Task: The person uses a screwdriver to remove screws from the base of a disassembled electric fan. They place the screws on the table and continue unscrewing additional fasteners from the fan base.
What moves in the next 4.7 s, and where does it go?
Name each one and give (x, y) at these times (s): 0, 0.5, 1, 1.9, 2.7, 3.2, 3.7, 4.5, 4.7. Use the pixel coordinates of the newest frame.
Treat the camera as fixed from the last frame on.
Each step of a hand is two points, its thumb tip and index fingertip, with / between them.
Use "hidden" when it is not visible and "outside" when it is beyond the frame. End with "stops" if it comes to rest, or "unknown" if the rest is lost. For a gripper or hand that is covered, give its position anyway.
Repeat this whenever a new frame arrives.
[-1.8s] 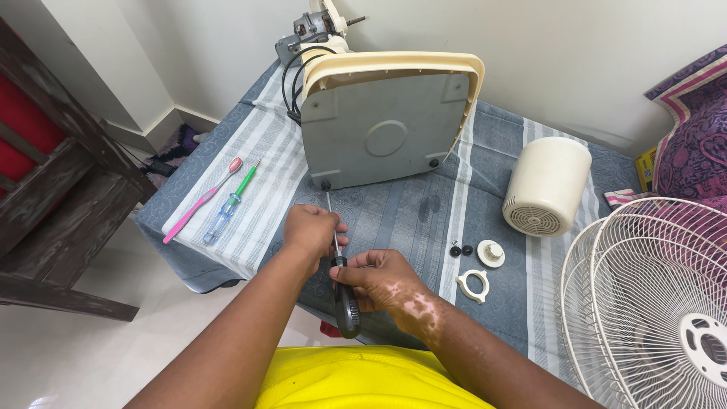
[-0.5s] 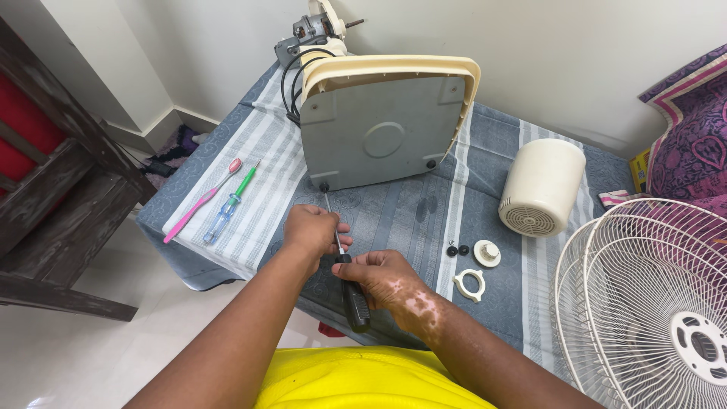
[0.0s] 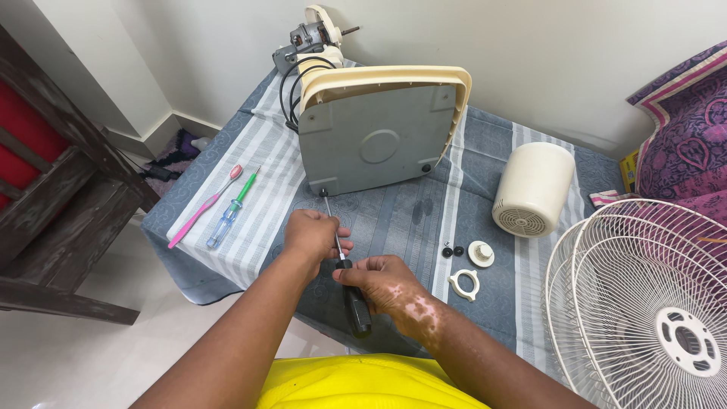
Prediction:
black-handled screwdriver: (343, 267) (333, 272) (289, 248) (264, 210) (262, 203) stops
left hand: (335, 220)/(336, 226) (330, 227)/(330, 234) (285, 212)/(299, 240) (281, 174)/(281, 200) (327, 200)/(330, 206) (330, 208)/(333, 208) stops
right hand: (336, 275)/(351, 284) (327, 279)/(337, 284) (291, 254)/(294, 263) (276, 216)/(280, 225) (330, 210)/(331, 218) (337, 210)/(343, 207) (336, 206)/(343, 201) stops

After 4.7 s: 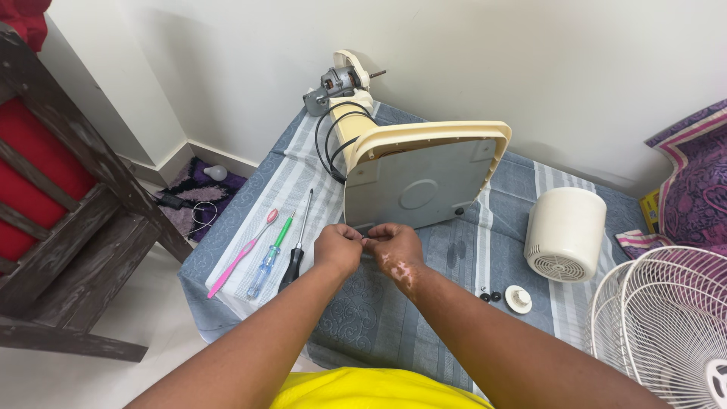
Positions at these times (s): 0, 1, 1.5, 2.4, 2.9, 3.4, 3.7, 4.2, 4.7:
black rubber foot with screw: (363, 236) (440, 287) (489, 299) (485, 297) (477, 295) (484, 299) stops
left hand: (360, 243)/(360, 243) (429, 285)/(429, 289) (475, 300)/(476, 304) (466, 300)/(468, 303) (455, 294)/(457, 298) (437, 286)/(440, 291) (391, 276)/(393, 280) (316, 263)/(319, 266) (297, 252)/(297, 256)
right hand: (362, 243)/(370, 236) (435, 290)/(441, 283) (480, 304)/(488, 299) (477, 305)/(482, 303) (472, 291)/(476, 289) (445, 279)/(445, 278) (398, 269)/(399, 269) (324, 259)/(326, 262) (301, 261)/(307, 267)

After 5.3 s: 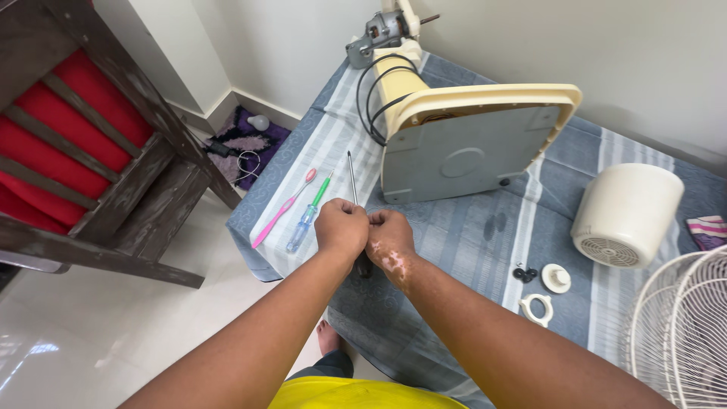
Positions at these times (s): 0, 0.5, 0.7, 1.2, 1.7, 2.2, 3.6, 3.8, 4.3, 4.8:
black-handled screwdriver: (358, 214) (395, 246) (421, 262) (501, 272) (521, 263) (517, 253) stops
left hand: (360, 211)/(358, 214) (395, 235)/(389, 238) (418, 251)/(409, 250) (490, 257)/(483, 259) (506, 246)/(499, 247) (503, 237)/(500, 246) stops
right hand: (358, 227)/(363, 229) (393, 250)/(399, 251) (416, 266)/(421, 265) (485, 274)/(488, 274) (505, 264)/(506, 266) (501, 258)/(503, 257) stops

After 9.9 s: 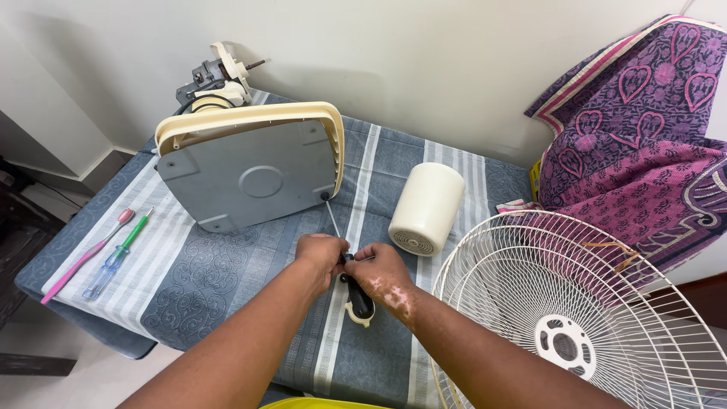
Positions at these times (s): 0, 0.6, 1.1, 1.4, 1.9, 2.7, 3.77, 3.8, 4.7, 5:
right hand: (346, 269)/(354, 262) (342, 265)/(356, 267) (337, 274)/(356, 268) (332, 276)/(355, 270) (346, 265)/(352, 273) (349, 260)/(356, 266) (344, 260)/(351, 271) (345, 260)/(351, 271) (334, 265)/(350, 271) (346, 261)/(350, 270)

